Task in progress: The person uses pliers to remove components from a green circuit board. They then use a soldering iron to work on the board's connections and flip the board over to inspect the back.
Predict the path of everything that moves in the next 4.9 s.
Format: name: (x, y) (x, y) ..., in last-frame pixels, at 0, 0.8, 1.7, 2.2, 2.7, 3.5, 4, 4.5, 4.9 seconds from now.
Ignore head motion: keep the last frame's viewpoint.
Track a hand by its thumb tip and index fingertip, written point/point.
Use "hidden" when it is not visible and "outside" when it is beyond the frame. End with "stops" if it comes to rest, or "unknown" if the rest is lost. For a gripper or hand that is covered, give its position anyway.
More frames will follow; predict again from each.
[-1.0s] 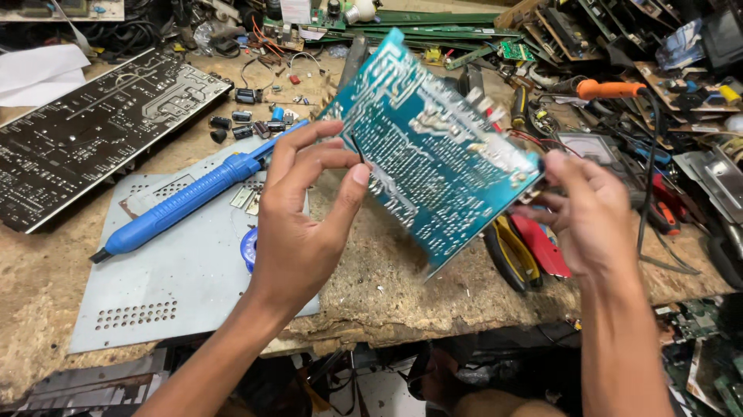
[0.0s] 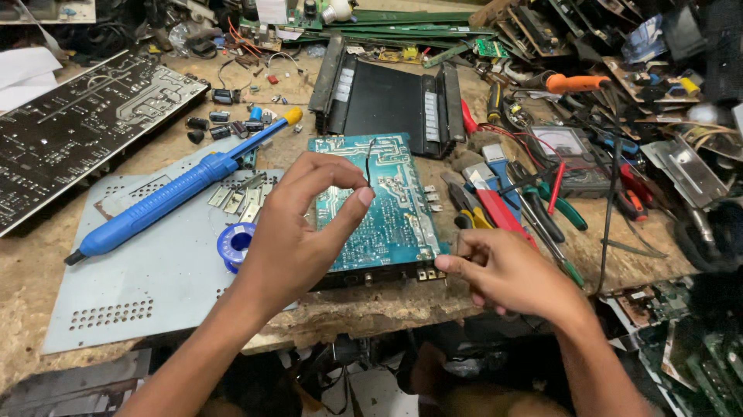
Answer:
short black wire: (368, 166) (410, 213) (392, 225) (402, 230) (405, 231) (409, 224) (412, 228) (387, 217) hidden
left hand: (367, 193)/(368, 197) (410, 232)/(410, 239) (399, 235)/(395, 252) (397, 247)/(399, 250) (400, 247)/(391, 257) (397, 243)/(393, 245) (411, 240)/(403, 241) (388, 230)/(384, 231) (343, 229)/(337, 232)
right hand: (437, 262)/(471, 276) (423, 229)/(414, 215) (395, 211)/(402, 222) (407, 221)/(416, 224) (416, 224)/(425, 224) (430, 213)/(433, 211) (422, 227)/(424, 232) (436, 220)/(437, 212) (478, 223)/(476, 213)

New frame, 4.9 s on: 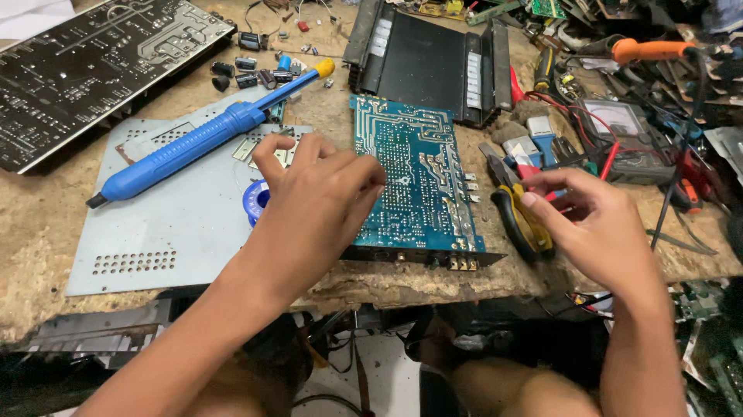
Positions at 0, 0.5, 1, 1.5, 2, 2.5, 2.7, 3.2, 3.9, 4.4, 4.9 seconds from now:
blue-green circuit board: (410, 176) (410, 176) (410, 176) (410, 176) (421, 184) (424, 185) (404, 184) (384, 184) (389, 193) (411, 183) (422, 169)
short black wire: hidden hidden hidden (433, 207) (383, 192) (385, 178) (380, 180) hidden hidden hidden hidden
left hand: (383, 193)/(377, 196) (370, 203)/(385, 212) (411, 202)/(431, 215) (431, 215)/(424, 221) (407, 200)/(406, 204) (412, 187)/(409, 187) (408, 182)/(403, 189) (399, 237)/(394, 246) (407, 214)/(406, 219) (416, 173)/(415, 173) (409, 142)/(404, 149)
right hand: (527, 198)/(525, 187) (565, 216)/(562, 205) (577, 207)/(571, 198) (500, 279)/(506, 250) (483, 273)/(509, 272) (453, 271)/(478, 281) (381, 281)/(405, 290) (460, 140)/(462, 142) (467, 156)/(471, 160) (495, 163)/(506, 183) (513, 179)/(520, 189)

